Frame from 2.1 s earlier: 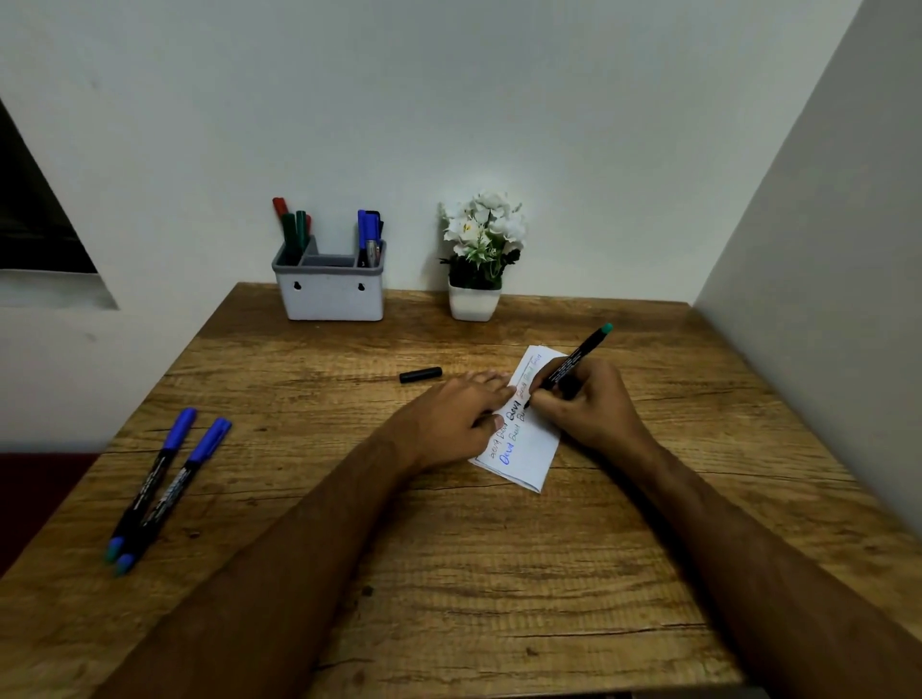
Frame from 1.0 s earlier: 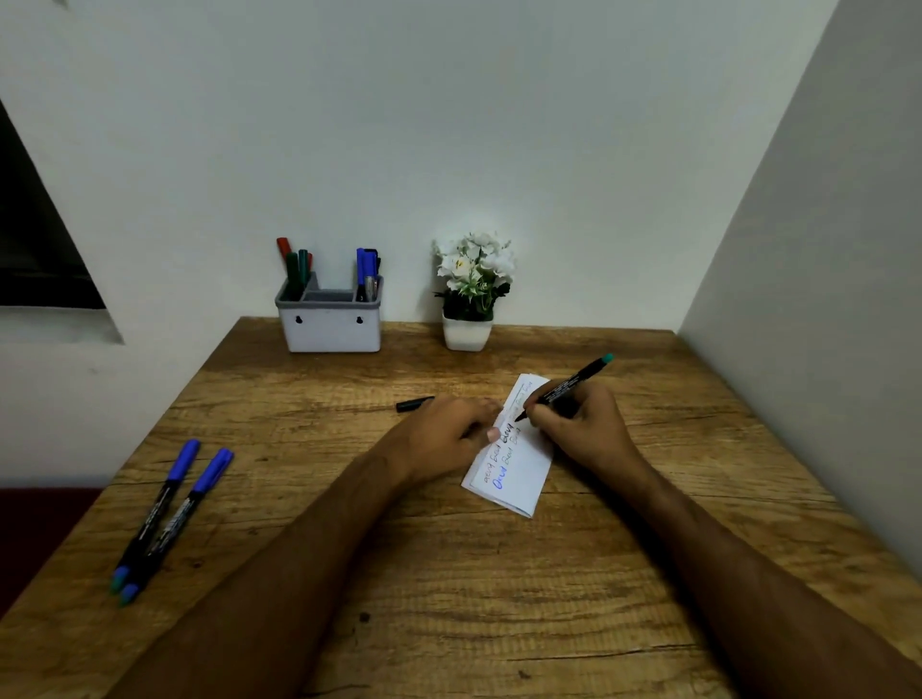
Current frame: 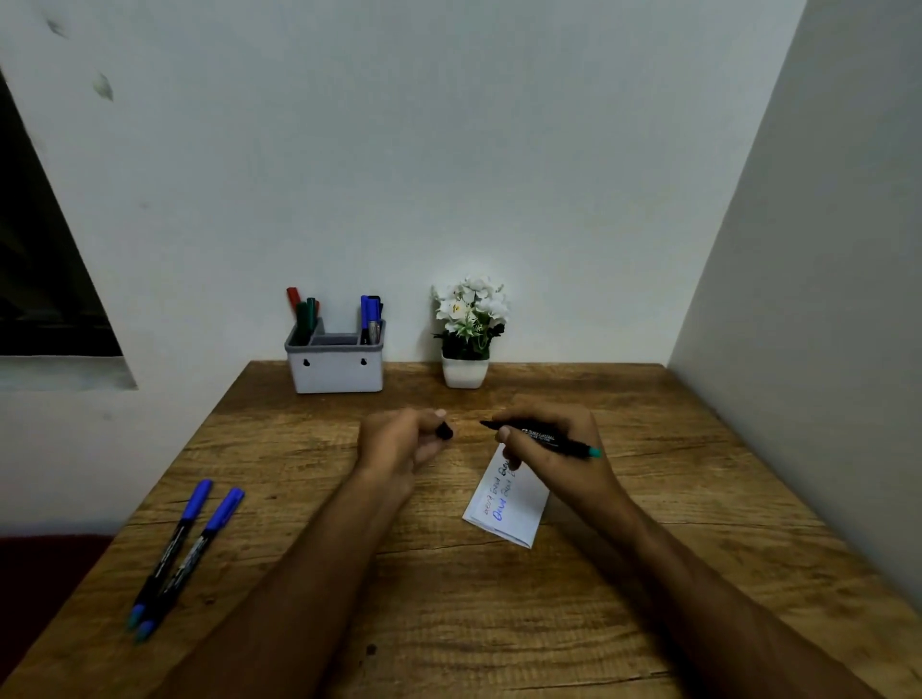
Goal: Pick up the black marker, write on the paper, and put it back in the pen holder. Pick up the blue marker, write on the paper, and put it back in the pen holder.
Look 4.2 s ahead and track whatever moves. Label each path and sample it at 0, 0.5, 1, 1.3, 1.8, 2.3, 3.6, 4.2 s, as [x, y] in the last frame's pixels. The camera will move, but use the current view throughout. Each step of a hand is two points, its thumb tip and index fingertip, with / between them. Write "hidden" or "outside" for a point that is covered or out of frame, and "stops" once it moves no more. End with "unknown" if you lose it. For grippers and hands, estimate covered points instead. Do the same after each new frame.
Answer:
black marker: [542, 438] [521, 458] [518, 437] [473, 428] [378, 392] [341, 291] [358, 334] [358, 334]
black marker cap: [444, 431] [466, 441] [461, 429] [437, 407] [372, 349] [342, 269] [363, 325] [363, 325]
blue marker with blue end: [190, 564] [190, 564] [190, 564] [190, 564] [190, 564] hidden [211, 534] [379, 459]
blue marker cap: [226, 509] [226, 509] [226, 509] [226, 509] [226, 509] hidden hidden [359, 420]
left hand: [443, 422]/[440, 415] [459, 439]/[463, 430] [472, 432]/[469, 421] [442, 399]/[430, 391] [382, 354]/[363, 335] [338, 296]/[334, 283] [257, 502]/[264, 474] [360, 401]/[355, 390]
right hand: [506, 428]/[494, 417] [484, 447]/[474, 436] [474, 424]/[491, 439] [443, 431]/[455, 418] [380, 397]/[374, 376] [347, 296]/[345, 290] [360, 416]/[357, 411] [366, 440]/[367, 462]

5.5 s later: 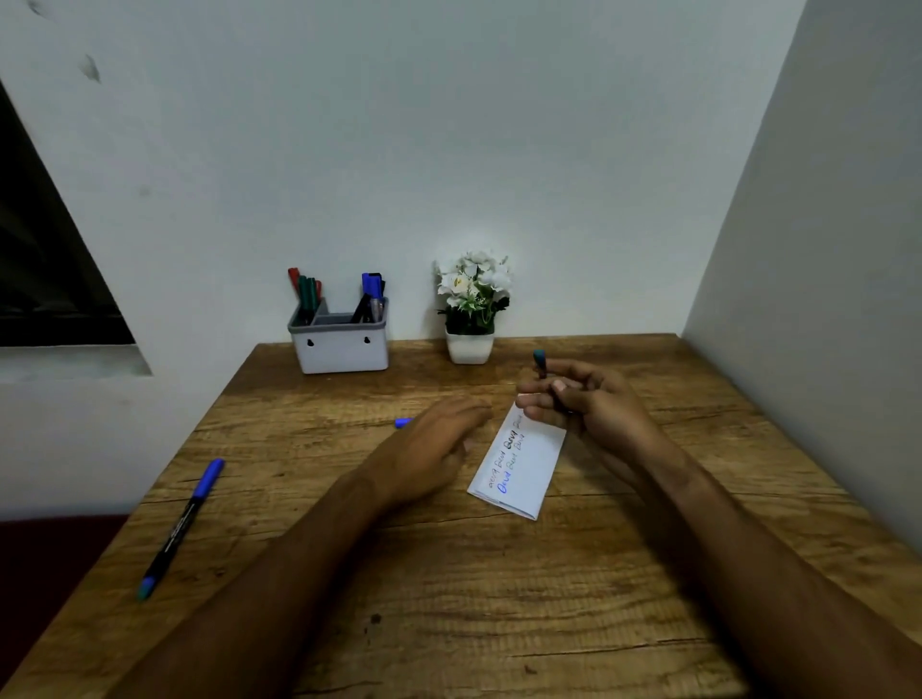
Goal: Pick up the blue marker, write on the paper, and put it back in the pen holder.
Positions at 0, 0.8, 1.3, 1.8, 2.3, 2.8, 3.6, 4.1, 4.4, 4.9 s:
blue marker with blue end: [552, 391] [567, 387] [558, 385] [555, 394] [558, 390] [558, 388] [562, 390] [570, 383] [534, 414] [492, 428]
blue marker cap: [402, 422] [402, 422] [402, 422] [402, 422] [402, 422] [402, 422] [402, 422] [425, 417] [417, 401] [425, 411]
left hand: [472, 438]/[491, 403] [490, 461]/[507, 421] [489, 461]/[508, 421] [490, 461]/[507, 423] [489, 462]/[505, 423] [489, 462]/[505, 423] [490, 461]/[506, 423] [425, 420]/[437, 396] [406, 404]/[415, 382] [421, 415]/[430, 409]
right hand: [552, 387]/[534, 372] [534, 397]/[543, 404] [533, 419]/[526, 418] [529, 428]/[524, 428] [532, 420]/[529, 424] [532, 417]/[530, 418] [536, 414]/[533, 416] [535, 398]/[527, 388] [506, 408]/[491, 401] [469, 421]/[461, 416]

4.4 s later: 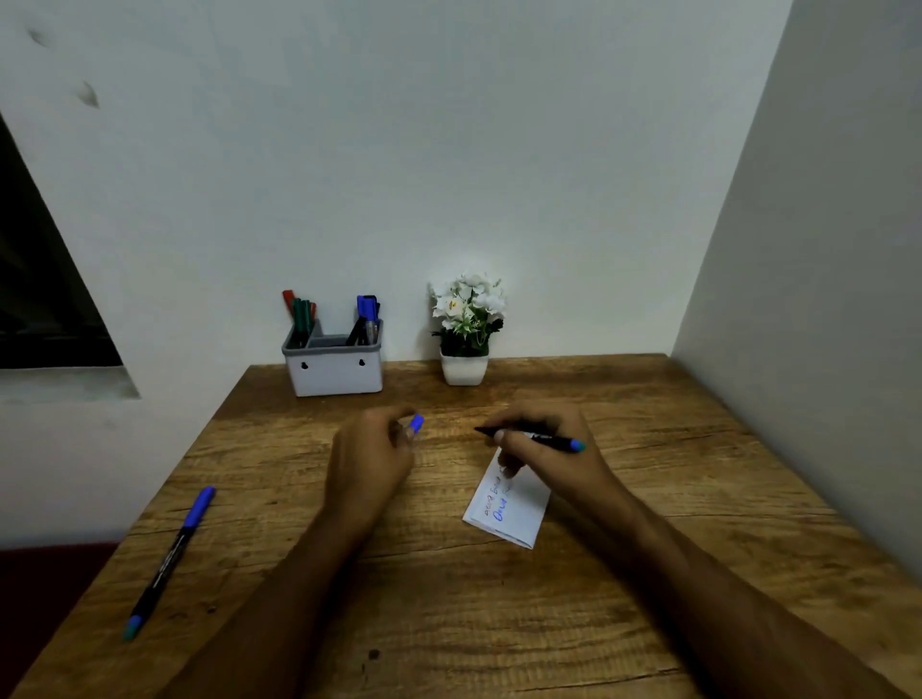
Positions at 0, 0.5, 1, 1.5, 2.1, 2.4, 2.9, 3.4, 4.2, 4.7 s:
blue marker with blue end: [532, 438] [493, 453] [483, 438] [399, 420] [358, 303] [343, 310] [354, 325] [353, 338] stops
blue marker cap: [415, 425] [426, 436] [432, 434] [373, 397] [365, 276] [346, 290] [358, 309] [356, 334] stops
blue marker with green end: [170, 562] [170, 562] [170, 562] [170, 562] [170, 562] [170, 562] [170, 562] [170, 562] [332, 494] [419, 457]
blue marker cap: [199, 507] [199, 507] [199, 507] [199, 507] [199, 507] [199, 507] [199, 507] [199, 507] [329, 448] [402, 415]
left hand: [403, 427]/[411, 405] [418, 439]/[426, 432] [427, 431]/[431, 426] [359, 384]/[354, 368] [330, 391]/[308, 350] [332, 395]/[314, 356] [332, 402]/[320, 366] [299, 449]/[283, 417] [305, 454]/[304, 437] [392, 421]/[401, 402]
right hand: [503, 431]/[488, 424] [466, 445]/[458, 440] [442, 434]/[444, 434] [399, 428]/[390, 405] [352, 308]/[354, 296] [326, 307]/[343, 307] [344, 315]/[349, 288] [347, 412]/[345, 399] [349, 452]/[350, 452] [406, 434]/[412, 447]

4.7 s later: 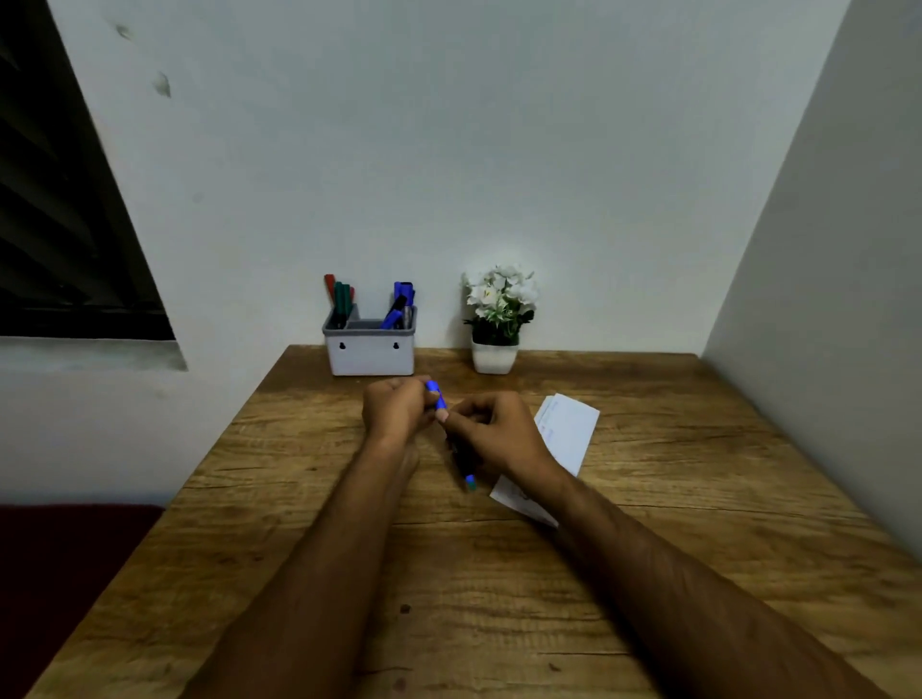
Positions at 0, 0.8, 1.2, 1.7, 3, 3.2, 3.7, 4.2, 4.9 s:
blue marker with green end: [451, 435] [514, 430] [595, 384] [609, 379] [592, 394] stops
blue marker cap: [435, 395] [396, 375] [441, 411] [432, 420] stops
left hand: [425, 401]/[434, 384] [389, 363]/[386, 358] [453, 413]/[441, 400] [533, 444]/[540, 414] stops
right hand: [439, 412]/[444, 426] [505, 416]/[496, 435] [593, 379]/[573, 358] [577, 388]/[577, 390] [562, 416]/[560, 416] [561, 416]/[557, 415] [565, 412]/[562, 415] stops

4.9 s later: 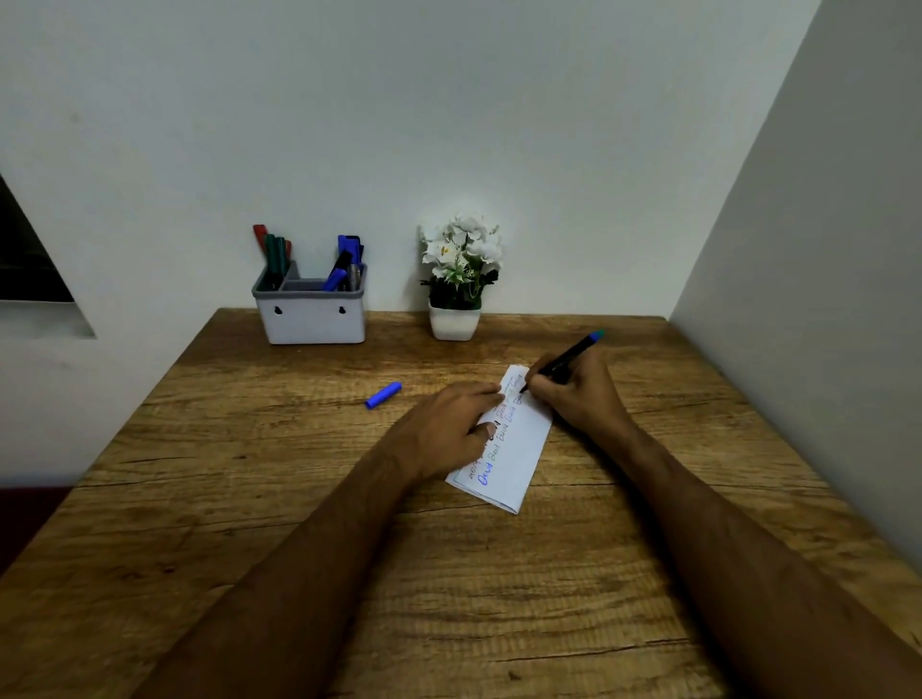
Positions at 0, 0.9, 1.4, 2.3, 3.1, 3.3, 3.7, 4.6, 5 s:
blue marker with green end: [563, 360] [534, 351] [511, 368] [488, 378] [475, 374] [447, 378] [372, 352] [309, 252] [308, 267]
blue marker cap: [383, 395] hidden hidden [426, 380] [428, 376] [399, 370] [347, 322] [315, 228] [316, 251]
left hand: [493, 423]/[501, 386] [411, 394]/[422, 385] [389, 400]/[399, 386] [415, 386]/[418, 374] [422, 391]/[422, 368] [395, 383]/[396, 360] [343, 324]/[328, 302] [301, 247]/[299, 232] [303, 263]/[296, 249]
right hand: [535, 378]/[527, 381] [500, 368]/[496, 373] [479, 386]/[472, 385] [453, 381]/[450, 369] [437, 357]/[469, 377] [407, 372]/[435, 381] [386, 372]/[382, 354] [316, 256]/[317, 267] [329, 266]/[325, 256]

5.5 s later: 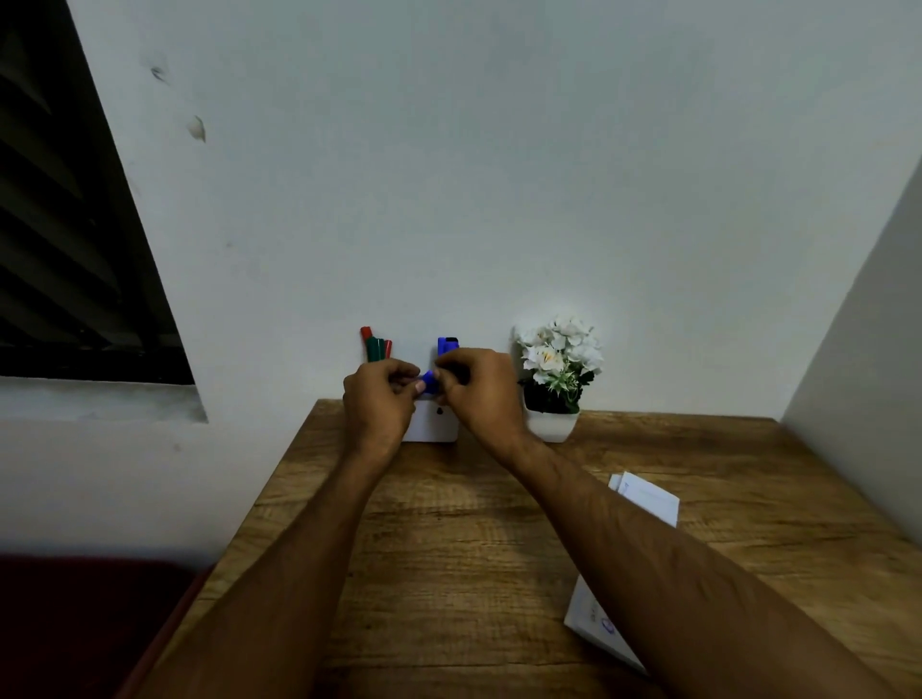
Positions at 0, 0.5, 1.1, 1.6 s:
folded white paper: [625, 566] [625, 566] [597, 549] [584, 542]
left hand: [420, 382]/[413, 369] [533, 466]/[525, 456] [575, 557]/[558, 503] [536, 525]/[518, 503]
right hand: [443, 369]/[439, 360] [548, 441]/[538, 433] [650, 511]/[644, 521] [656, 533]/[655, 523]

